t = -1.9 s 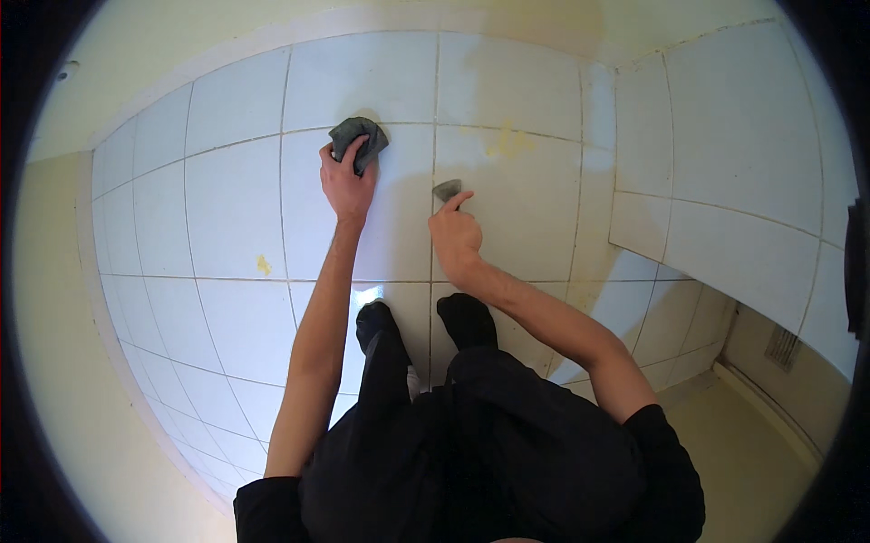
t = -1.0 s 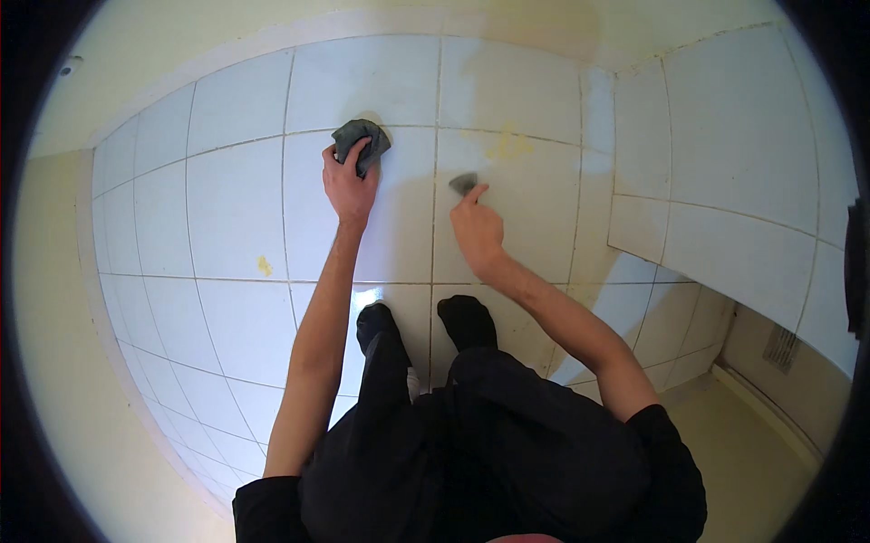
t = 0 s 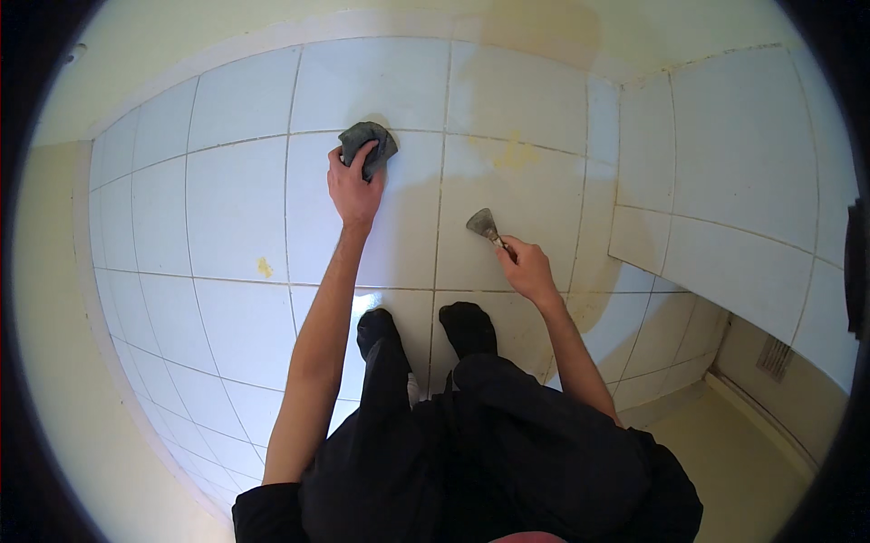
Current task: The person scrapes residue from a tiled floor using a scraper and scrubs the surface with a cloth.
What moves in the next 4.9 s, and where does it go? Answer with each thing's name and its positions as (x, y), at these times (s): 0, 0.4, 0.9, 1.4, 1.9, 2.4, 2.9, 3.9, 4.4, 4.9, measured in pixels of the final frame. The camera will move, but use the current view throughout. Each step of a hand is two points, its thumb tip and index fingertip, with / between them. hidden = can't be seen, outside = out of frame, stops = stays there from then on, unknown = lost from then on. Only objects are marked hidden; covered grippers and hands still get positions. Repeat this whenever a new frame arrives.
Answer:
metal scraper: (492, 233) (478, 174) (474, 177) (477, 175) (470, 165) (467, 158) (469, 160) (470, 164) (480, 203) (498, 181)
right hand: (500, 246)/(500, 245) (479, 199)/(491, 182) (476, 201)/(493, 177) (477, 193)/(477, 184) (472, 185)/(470, 176) (466, 179)/(466, 172) (469, 180)/(468, 173) (473, 183)/(473, 180) (492, 220)/(490, 208) (501, 208)/(510, 192)

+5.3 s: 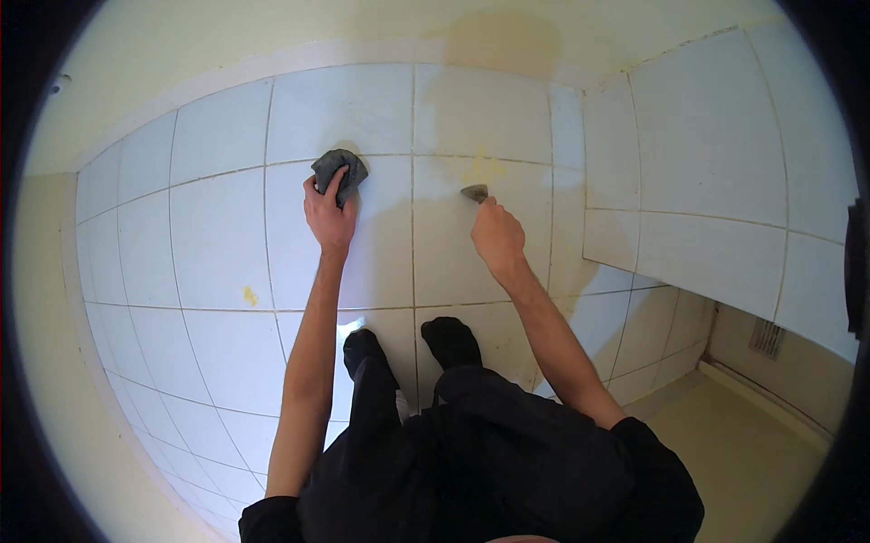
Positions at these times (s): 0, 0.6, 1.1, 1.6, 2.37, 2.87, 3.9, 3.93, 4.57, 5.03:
metal scraper: (480, 198) (475, 193) (477, 201) (478, 194) (497, 203) (486, 192) (502, 183) (508, 181) stops
right hand: (485, 217)/(494, 204) (478, 223)/(492, 202) (482, 220)/(491, 201) (484, 220)/(493, 207) (502, 218)/(511, 206) (487, 221)/(501, 200) (508, 211)/(513, 207) (511, 210)/(515, 207) (514, 207)/(525, 191) (514, 207)/(520, 190)

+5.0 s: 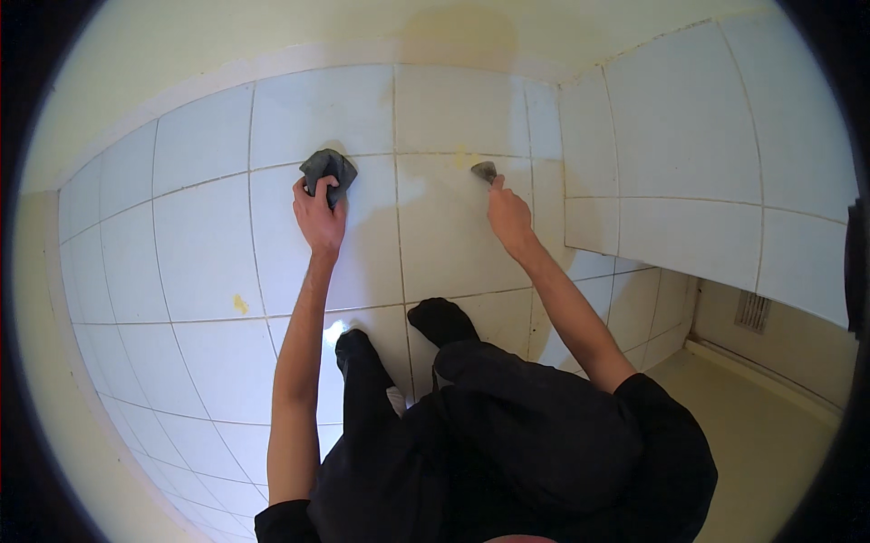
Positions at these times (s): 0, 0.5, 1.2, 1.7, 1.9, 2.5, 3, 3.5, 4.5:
metal scraper: (491, 178) (503, 200) (486, 202) stops
right hand: (495, 201)/(500, 185) (511, 220)/(516, 205) unknown

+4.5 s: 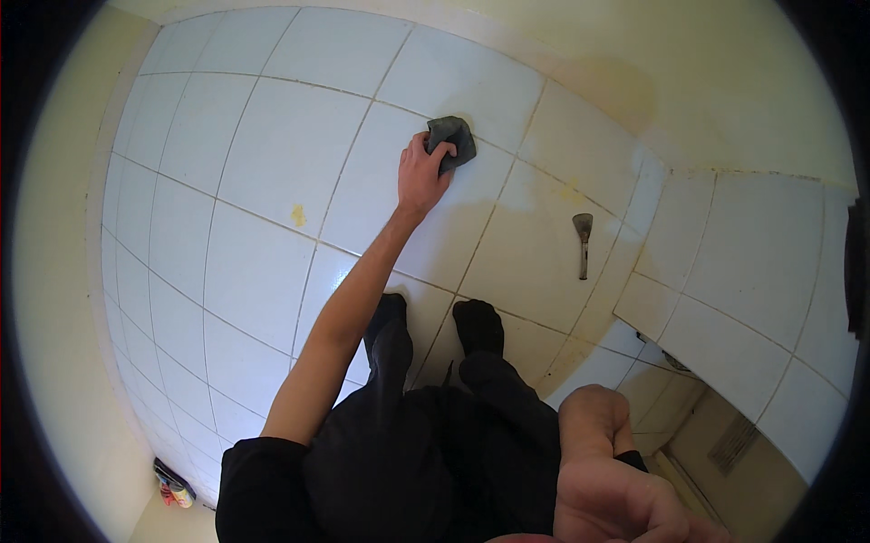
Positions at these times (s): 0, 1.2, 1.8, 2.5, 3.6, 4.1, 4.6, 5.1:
metal scraper: (583, 244) (583, 244) (583, 244) (583, 244) (583, 244) (583, 244) (583, 260) (610, 240)

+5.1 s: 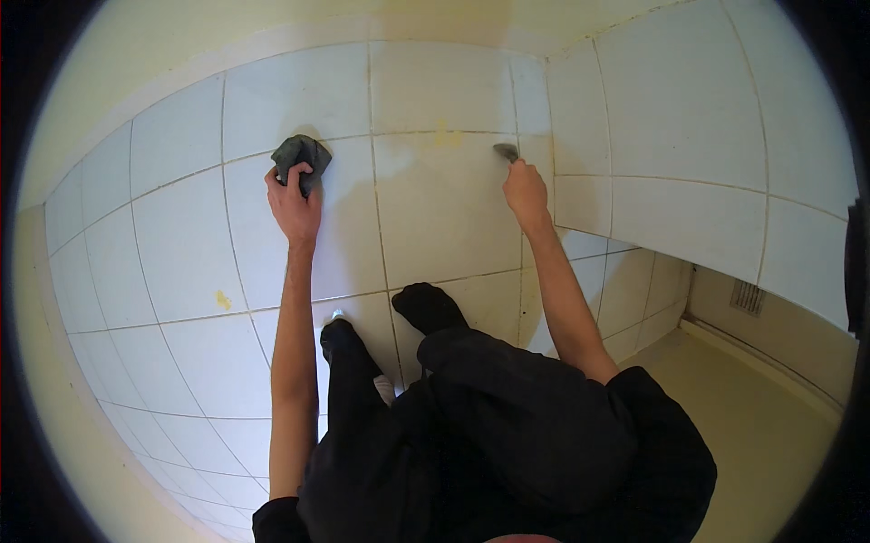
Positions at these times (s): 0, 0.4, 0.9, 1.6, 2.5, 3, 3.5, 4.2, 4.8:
dark gray cloth: (300, 159) (298, 161) (297, 162) (301, 158) (300, 159) (385, 191) (344, 80) (496, 259) (244, 135)
metal scraper: (513, 159) (503, 161) (479, 174) (458, 206) (442, 213) (486, 243) (509, 261) (455, 286) (463, 284)
left hand: (309, 188)/(307, 168) (307, 189)/(303, 170) (305, 190)/(301, 169) (309, 185)/(306, 168) (308, 187)/(305, 168) (371, 218)/(387, 182) (339, 99)/(332, 88) (477, 261)/(489, 260) (251, 156)/(245, 121)
right hand: (513, 174)/(514, 178) (509, 179)/(509, 179) (489, 185)/(490, 187) (462, 226)/(476, 206) (453, 239)/(463, 222) (486, 271)/(488, 268) (511, 284)/(516, 279) (470, 306)/(466, 301) (475, 300)/(472, 293)

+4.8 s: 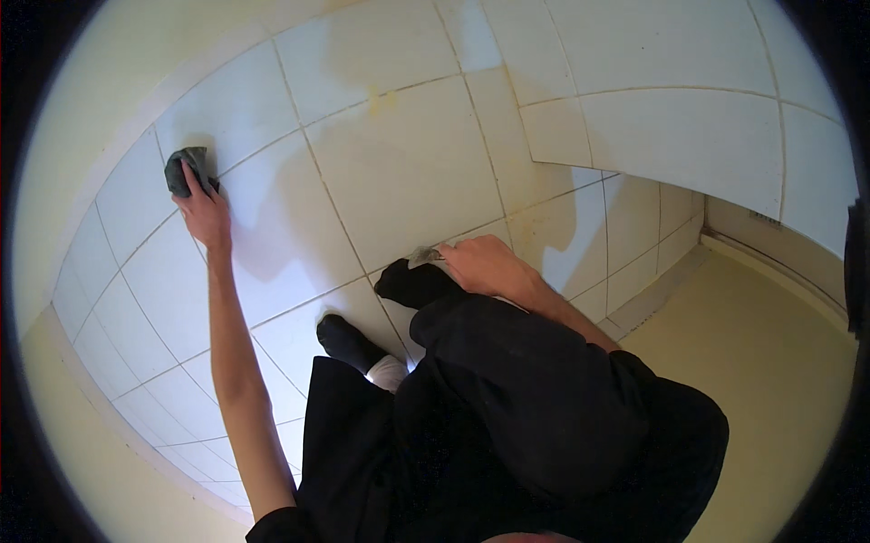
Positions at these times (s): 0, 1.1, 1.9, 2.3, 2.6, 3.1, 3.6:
metal scraper: (434, 255) (415, 152) (419, 145) (408, 144) (411, 137) (428, 134) (440, 143)
right hand: (457, 265)/(454, 256) (423, 182)/(431, 151) (424, 172)/(436, 142) (414, 173)/(425, 147) (418, 165)/(431, 139) (434, 162)/(447, 140) (443, 168)/(459, 148)

